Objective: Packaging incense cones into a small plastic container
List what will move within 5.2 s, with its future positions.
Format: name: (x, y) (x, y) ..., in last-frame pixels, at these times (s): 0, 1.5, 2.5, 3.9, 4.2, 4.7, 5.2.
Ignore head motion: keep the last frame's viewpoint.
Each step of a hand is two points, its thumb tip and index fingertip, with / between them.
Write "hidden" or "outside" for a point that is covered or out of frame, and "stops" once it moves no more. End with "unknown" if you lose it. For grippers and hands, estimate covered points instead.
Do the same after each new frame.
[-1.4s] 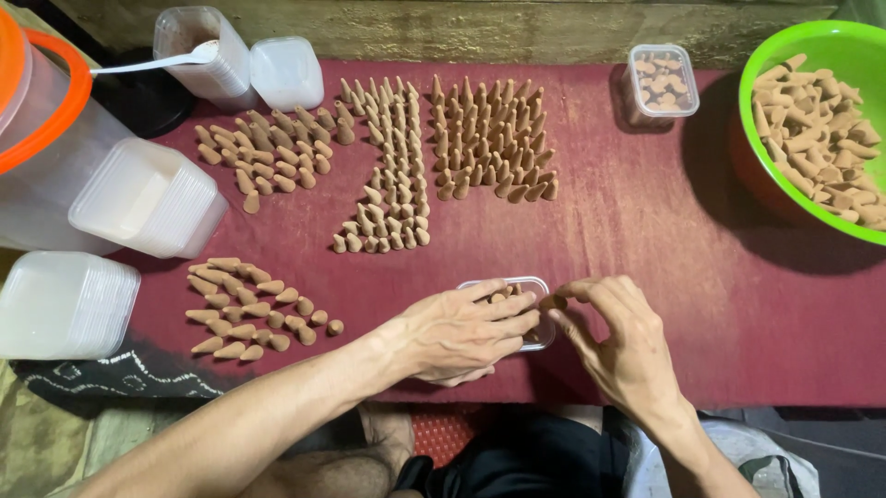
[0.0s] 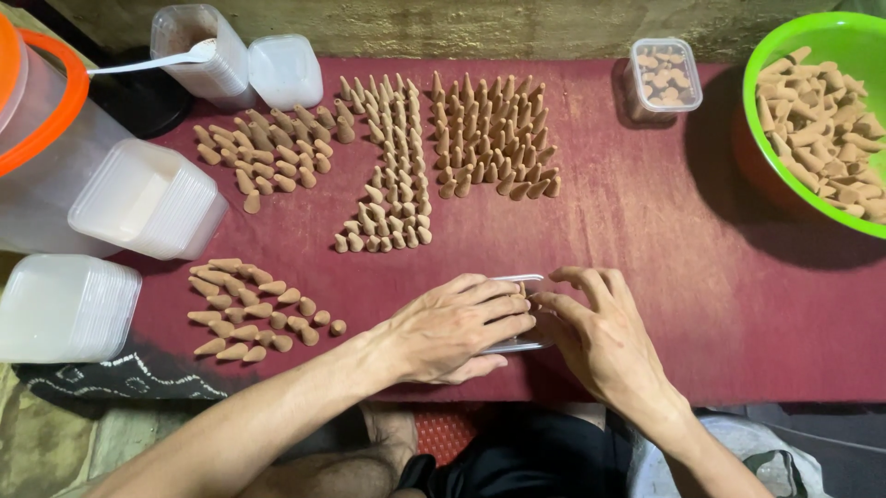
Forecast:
brown incense cone: (252, 202) hidden (437, 217) hidden hidden (536, 301) (537, 298)
left hand: (503, 360)/(529, 320) (275, 214)/(275, 193) (437, 234)/(441, 204) (529, 342)/(545, 315) (527, 345)/(540, 318) (517, 341)/(535, 318) (525, 343)/(535, 319)
right hand: (546, 322)/(537, 302) (353, 245)/(349, 229) (446, 264)/(448, 230) (546, 342)/(547, 323) (537, 340)/(540, 321) stops

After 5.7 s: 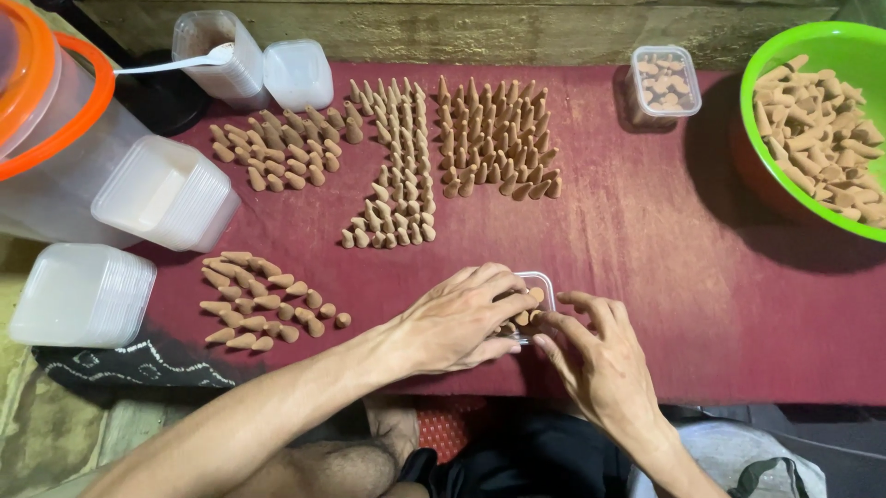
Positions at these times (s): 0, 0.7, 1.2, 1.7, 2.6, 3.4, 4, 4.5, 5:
brown incense cone: (331, 162) (331, 162) (331, 162) (331, 162) (331, 162) hidden hidden (430, 216) (467, 264)
left hand: (515, 351)/(539, 300) (474, 365)/(487, 303) (459, 361)/(473, 311) (455, 362)/(474, 302) (357, 246)/(320, 193) (356, 215)/(323, 165) (360, 211)/(340, 153) (434, 233)/(437, 208) (472, 273)/(475, 253)
right hand: (536, 343)/(541, 315) (518, 346)/(527, 308) (495, 345)/(499, 306) (494, 343)/(497, 302) (385, 208)/(381, 178) (361, 170)/(353, 151) (364, 168)/(362, 153) (445, 228)/(445, 210) (474, 281)/(480, 269)

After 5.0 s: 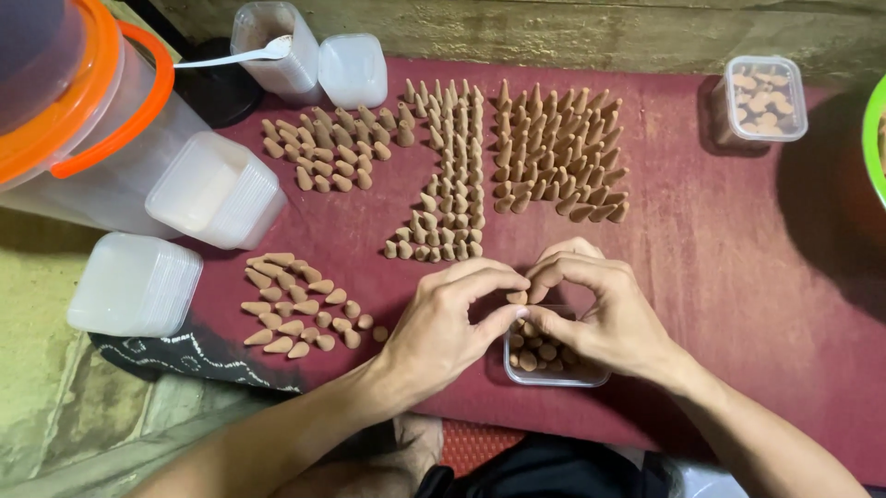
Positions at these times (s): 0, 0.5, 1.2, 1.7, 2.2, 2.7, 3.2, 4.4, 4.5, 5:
brown incense cone: (518, 297) (525, 330) (522, 325) (518, 322) hidden hidden hidden hidden hidden hidden
brown incense cone: (363, 178) (363, 178) (363, 178) (363, 178) (363, 178) (363, 178) (363, 178) (403, 180) (424, 195) (524, 292)
left hand: (522, 306)/(528, 285) (529, 333)/(529, 333) (525, 341)/(523, 322) (519, 337)/(521, 320) (522, 334)/(518, 319) (488, 313)/(478, 295) (407, 229)/(373, 168) (401, 226)/(390, 180) (417, 231)/(412, 193) (514, 317)/(508, 296)
right hand: (522, 313)/(530, 302) (522, 345)/(541, 340) (531, 351)/(533, 332) (531, 352)/(522, 334) (533, 344)/(529, 329) (535, 334)/(530, 314) (425, 231)/(422, 216) (395, 193)/(399, 180) (419, 206)/(423, 193) (519, 309)/(506, 286)

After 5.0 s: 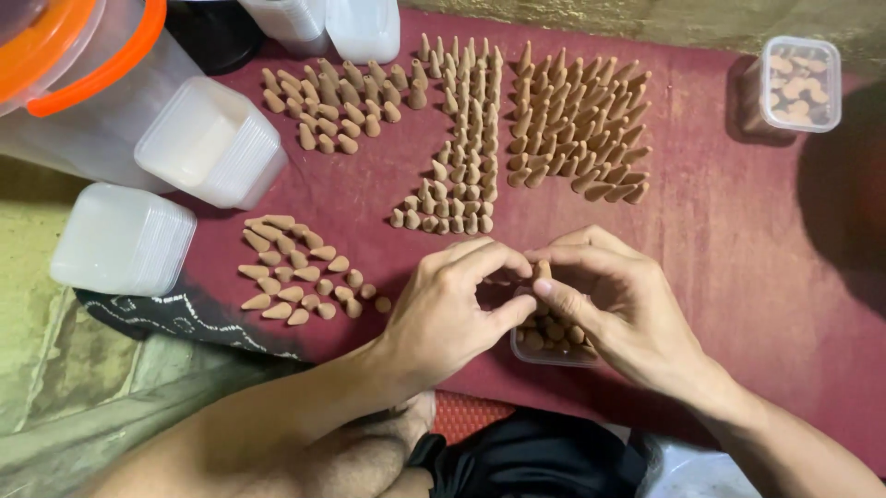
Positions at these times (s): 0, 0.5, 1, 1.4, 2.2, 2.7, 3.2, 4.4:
brown incense cone: (543, 270) (568, 286) (596, 279) (631, 291) (622, 319) hidden hidden hidden
left hand: (530, 295)/(526, 274) (541, 372)/(539, 301) (550, 379)/(559, 294) (567, 389)/(603, 314) (578, 353)/(596, 329) (586, 330)/(594, 328) (579, 330)/(591, 327) (548, 345)/(565, 343)
right hand: (538, 288)/(524, 262) (576, 300)/(566, 281) (598, 288)/(593, 280) (627, 306)/(630, 304) (622, 332)/(610, 329) (616, 322)/(603, 327) (603, 329)/(604, 331) (610, 382)/(573, 358)

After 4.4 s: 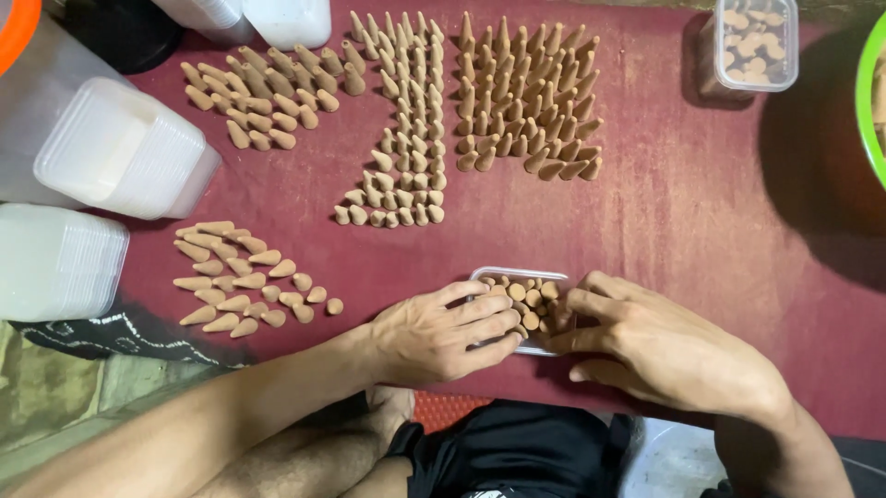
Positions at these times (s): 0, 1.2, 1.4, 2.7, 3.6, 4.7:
brown incense cone: (307, 118) (307, 118) (320, 129) (438, 241) (532, 309) hidden
left hand: (497, 342)/(517, 337) (316, 168)/(287, 120) (317, 161)/(290, 112) (430, 252)/(434, 233) (517, 360)/(521, 348) (520, 329)/(526, 330)
right hand: (561, 376)/(526, 352) (346, 151)/(344, 131) (334, 114)/(331, 106) (450, 243)/(449, 220) (518, 361)/(520, 324) (548, 361)/(530, 351)

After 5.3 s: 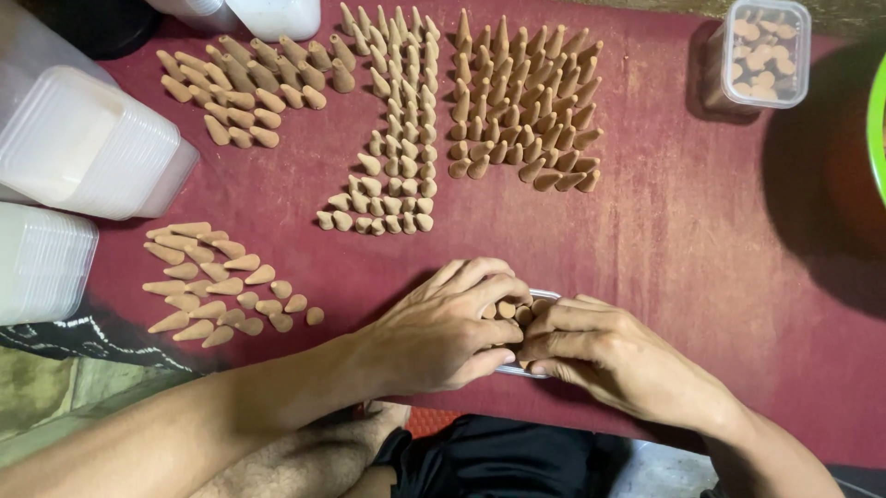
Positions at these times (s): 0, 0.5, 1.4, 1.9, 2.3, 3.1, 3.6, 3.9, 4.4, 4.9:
brown incense cone: (313, 97) (313, 97) (313, 97) (313, 97) (313, 97) (313, 97) (332, 103) (349, 109) (436, 232) (485, 359)
left hand: (510, 358)/(509, 348) (506, 356)/(496, 357) (508, 361)/(516, 341) (494, 353)/(509, 316) (461, 345)/(476, 308) (308, 115)/(296, 93) (327, 103)/(320, 91) (341, 116)/(340, 103) (421, 244)/(425, 221) (457, 346)/(467, 331)
right hand: (531, 378)/(514, 367) (525, 368)/(513, 358) (529, 380)/(514, 363) (526, 348)/(525, 334) (522, 348)/(521, 323) (341, 143)/(335, 127) (349, 143)/(347, 128) (363, 130)/(356, 96) (440, 248)/(441, 226) (487, 373)/(489, 358)

